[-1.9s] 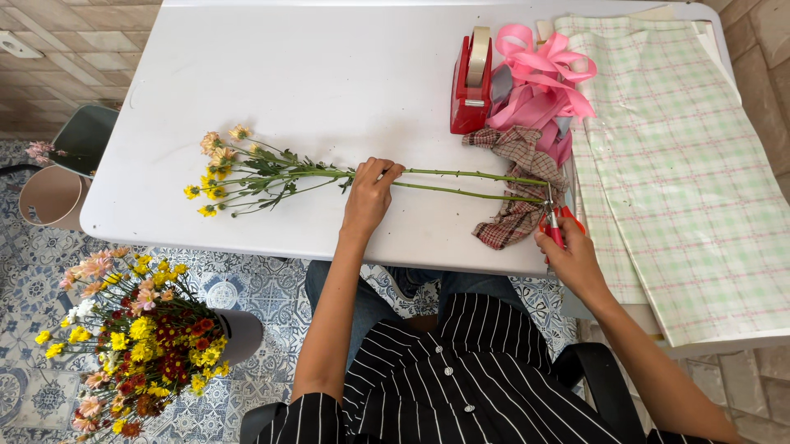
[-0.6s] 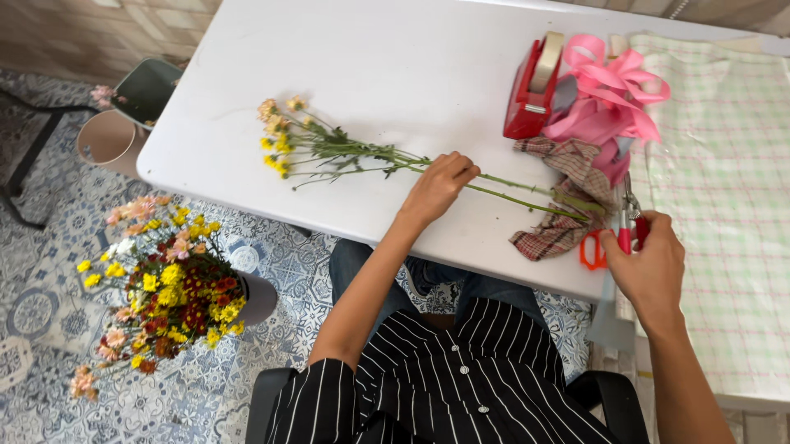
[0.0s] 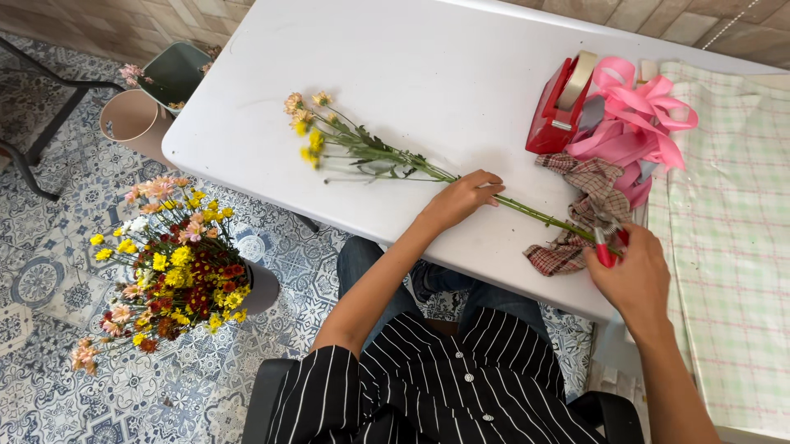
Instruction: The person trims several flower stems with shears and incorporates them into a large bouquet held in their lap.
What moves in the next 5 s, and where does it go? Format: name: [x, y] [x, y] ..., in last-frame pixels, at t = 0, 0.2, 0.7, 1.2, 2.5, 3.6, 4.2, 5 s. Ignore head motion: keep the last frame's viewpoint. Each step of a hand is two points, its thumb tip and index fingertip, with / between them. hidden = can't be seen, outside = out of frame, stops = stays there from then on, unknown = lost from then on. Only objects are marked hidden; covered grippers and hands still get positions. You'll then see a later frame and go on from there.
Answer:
red-handled shears: [605, 241] [571, 211] [533, 199] [553, 184] [476, 130] hidden hidden hidden
yellow and peach flower stems: [420, 165] [418, 172] [414, 170] [409, 148] [418, 151] [418, 151] [418, 151] hidden
left hand: [492, 199]/[503, 187] [461, 192]/[460, 178] [420, 176]/[425, 168] [432, 140]/[435, 141] [375, 198]/[378, 192] [179, 355]/[165, 341] [157, 344]/[127, 332] [200, 292]/[184, 284]
right hand: [589, 250]/[624, 229] [555, 228]/[588, 199] [537, 215]/[536, 192] [544, 195]/[543, 178] [462, 146]/[485, 121] [197, 281]/[203, 269] [172, 297]/[179, 289] [203, 279]/[201, 266]

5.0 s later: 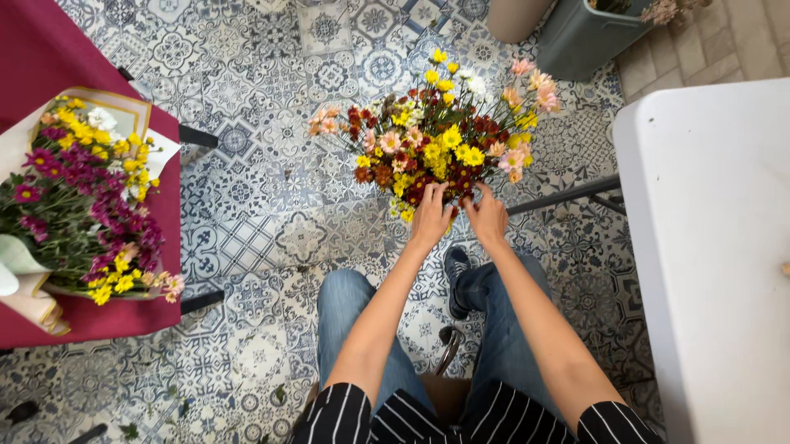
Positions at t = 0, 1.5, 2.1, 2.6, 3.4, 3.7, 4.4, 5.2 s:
dark red flower stem: hidden [479, 198] [479, 189] [484, 162] [487, 146] [496, 116] [478, 118] [478, 118]
rust-orange flower stem: hidden hidden hidden hidden [460, 193] [457, 172] stops
left hand: [450, 204]/[449, 182] [474, 162]/[471, 158] [454, 193]/[461, 152] [449, 194]/[456, 177] [463, 202]/[460, 179] [457, 179]/[451, 155] [441, 177]/[454, 153] [438, 154]/[450, 161]
right hand: [465, 200]/[476, 185] [485, 201]/[483, 198] [480, 186]/[485, 182] [486, 166]/[489, 162] [490, 155]/[491, 168] [495, 127]/[495, 136] [468, 197]/[472, 177] [450, 184]/[456, 175]

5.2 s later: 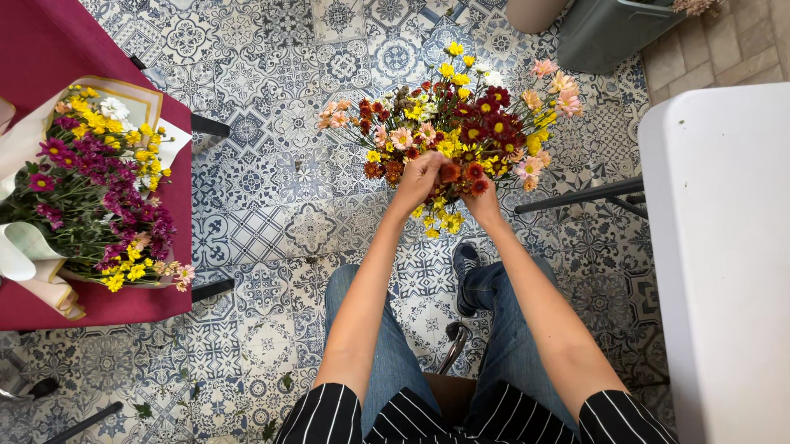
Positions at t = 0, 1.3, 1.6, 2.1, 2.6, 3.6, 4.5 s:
dark red flower stem: [485, 123] [461, 143] [446, 144] [441, 151] [456, 155] [455, 157] [545, 202]
rust-orange flower stem: [464, 176] [493, 195] [495, 192] [496, 185] [500, 186] [509, 170] [610, 204]
left hand: [442, 153]/[454, 161] [448, 171]/[455, 162] [441, 176]/[452, 163] [437, 179]/[453, 155] [441, 177]/[455, 157] [455, 180]/[471, 160] [518, 210]/[508, 228]
right hand: [455, 183]/[461, 174] [485, 198]/[483, 190] [480, 191]/[482, 182] [479, 187]/[475, 181] [483, 188]/[486, 177] [487, 181]/[487, 169] [574, 219]/[568, 206]

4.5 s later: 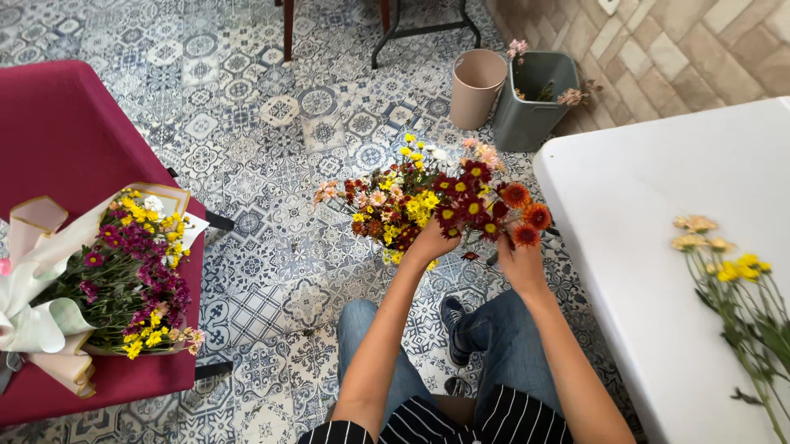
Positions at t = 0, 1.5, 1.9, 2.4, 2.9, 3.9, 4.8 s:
dark red flower stem: [464, 207] [719, 405] [723, 417] [726, 421] [743, 415] [751, 420] [751, 420]
rust-orange flower stem: [522, 217] [785, 432] outside outside outside outside outside
left hand: [457, 227]/[450, 237] [711, 392]/[724, 365] [713, 392]/[720, 382] [702, 388]/[695, 372] [724, 373]/[698, 353] outside outside
right hand: [501, 232]/[496, 224] [777, 432]/[778, 409] outside outside outside outside outside

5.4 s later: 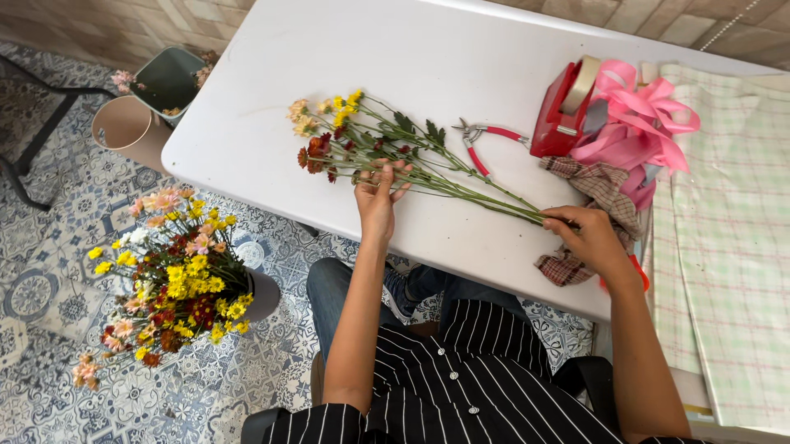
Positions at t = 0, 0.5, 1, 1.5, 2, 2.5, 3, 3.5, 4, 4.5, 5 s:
red-handled shears: [481, 139] [481, 139] [481, 139] [481, 139] [481, 139] [481, 139] [484, 126] [577, 250] [575, 248] [580, 245] [605, 229]
brown plaid cloth: [595, 207] [601, 215] [576, 236] [570, 232] [593, 210] stops
left hand: [387, 165]/[386, 160] [393, 164]/[392, 166] [401, 164]/[401, 165] [391, 162]/[391, 161] [371, 164]/[372, 166] [371, 170]/[370, 170] [366, 169]/[365, 169] [368, 165]/[367, 166] [367, 166]/[366, 166] [369, 168]/[368, 168] [380, 160]/[379, 160]
right hand: [546, 218]/[541, 212] [638, 184]/[640, 181] [542, 219]/[547, 225] [585, 200]/[580, 214] [615, 222]/[619, 221] [489, 166]/[495, 135] [483, 158]/[499, 115] [560, 264]/[557, 257] [560, 257]/[556, 259] [563, 259]/[566, 273] [583, 234]/[601, 215]

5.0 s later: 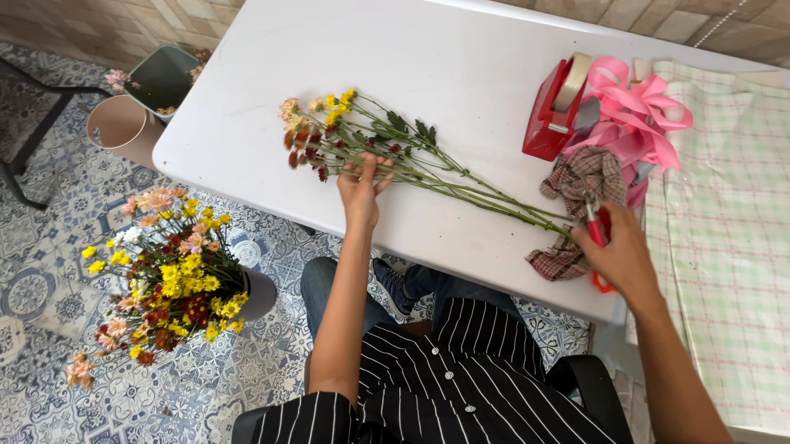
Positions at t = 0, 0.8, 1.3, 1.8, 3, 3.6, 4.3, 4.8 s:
red-handled shears: [595, 224] [528, 185] [528, 182] [563, 191] [552, 228] [554, 224] [572, 216] [533, 171]
dark red flower stem: [426, 180] [426, 180] [426, 180] [414, 179] [420, 172] [418, 171] [415, 172] [427, 162]
rust-orange flower stem: [407, 173] [414, 157] stops
left hand: [372, 156]/[372, 156] [423, 149]/[397, 154] [408, 179]/[407, 194] [399, 173]/[388, 184] [411, 168]/[366, 157] [414, 171]/[367, 160] [417, 174]/[374, 157] [442, 173]/[402, 148]
right hand: [575, 230]/[594, 211] [515, 201]/[545, 170] [515, 199]/[545, 167] [550, 203]/[570, 173] [546, 233]/[547, 229] [545, 229]/[544, 238] [556, 224]/[582, 209] [519, 187]/[551, 158]

